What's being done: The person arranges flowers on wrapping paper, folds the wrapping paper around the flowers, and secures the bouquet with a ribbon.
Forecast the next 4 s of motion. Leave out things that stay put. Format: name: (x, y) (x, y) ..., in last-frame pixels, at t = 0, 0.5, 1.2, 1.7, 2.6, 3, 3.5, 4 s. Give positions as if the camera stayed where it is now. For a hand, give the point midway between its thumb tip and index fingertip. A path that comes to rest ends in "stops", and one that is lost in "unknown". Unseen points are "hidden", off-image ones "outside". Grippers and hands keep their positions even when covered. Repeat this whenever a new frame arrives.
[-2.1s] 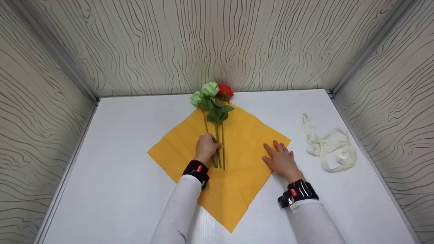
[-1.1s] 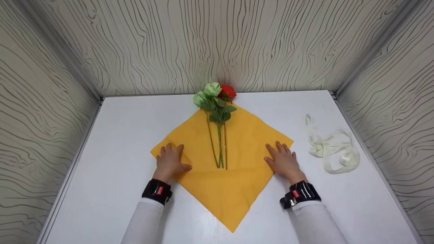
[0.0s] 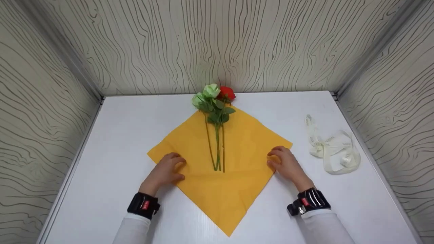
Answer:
orange wrapping paper: (222, 160) (223, 160) (222, 148) stops
left hand: (190, 176) (195, 189) (196, 183) (192, 170) (213, 187) unknown
right hand: (272, 165) (262, 189) (260, 173) (264, 168) (263, 166) (255, 161) (227, 186) (252, 183)

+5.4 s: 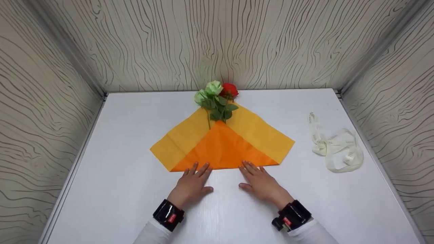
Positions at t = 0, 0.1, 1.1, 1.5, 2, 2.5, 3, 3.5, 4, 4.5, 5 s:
orange wrapping paper: (223, 142) (223, 142) (226, 144) (225, 145) (225, 145) (228, 144) (227, 143) (236, 141) (241, 141) stops
right hand: (245, 181) (250, 181) (273, 177) (256, 176) stops

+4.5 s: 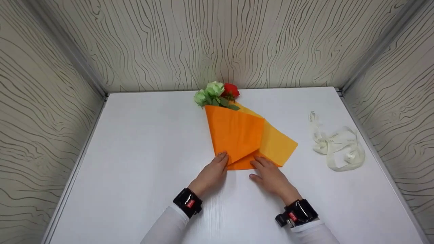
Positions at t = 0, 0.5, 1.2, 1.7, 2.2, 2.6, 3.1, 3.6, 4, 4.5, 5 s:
orange wrapping paper: (242, 140) (242, 140) (242, 140) (237, 142) (236, 148) (235, 148) (236, 150) (238, 153) stops
bunch of green and red roses: (218, 100) (218, 100) (218, 100) (212, 103) (210, 107) (211, 108) (210, 110) stops
left hand: (233, 167) (235, 169) (236, 173) (233, 178) (230, 184) (228, 176) (230, 176) (225, 172) (216, 151) (211, 143) (211, 142)

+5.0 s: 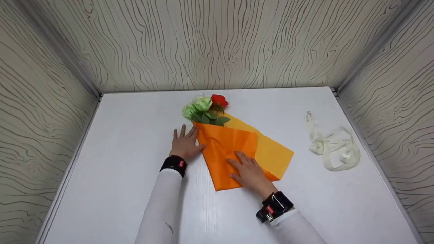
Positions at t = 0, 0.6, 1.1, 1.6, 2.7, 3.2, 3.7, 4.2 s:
left hand: (208, 143) (206, 142) (210, 153) (217, 175) (221, 190) (219, 182) (220, 173) (212, 159)

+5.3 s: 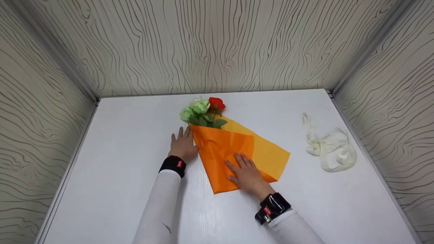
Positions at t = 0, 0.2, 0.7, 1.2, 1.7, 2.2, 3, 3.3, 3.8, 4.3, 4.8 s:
orange wrapping paper: (232, 157) (233, 157) (233, 156) (233, 156) (233, 153) (233, 152) (234, 151) (234, 148) stops
left hand: (202, 143) (203, 147) (213, 171) (220, 189) (221, 190) (220, 190) (227, 189) (230, 187) stops

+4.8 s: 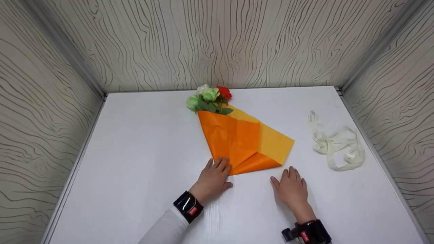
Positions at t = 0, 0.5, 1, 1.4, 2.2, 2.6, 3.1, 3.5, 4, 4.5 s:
orange wrapping paper: (240, 142) (239, 139) (239, 139) (233, 137) (215, 136) (213, 137) (212, 139) (213, 146) (212, 152) (212, 153)
bunch of green and red roses: (211, 104) (210, 102) (210, 102) (210, 102) (210, 102) (210, 102) (210, 102) (212, 107) (213, 112) (214, 113)
right hand: (284, 180) (270, 178) (256, 179) (245, 177) (231, 176) (232, 173) (229, 166) (230, 176) (228, 188) (231, 192)

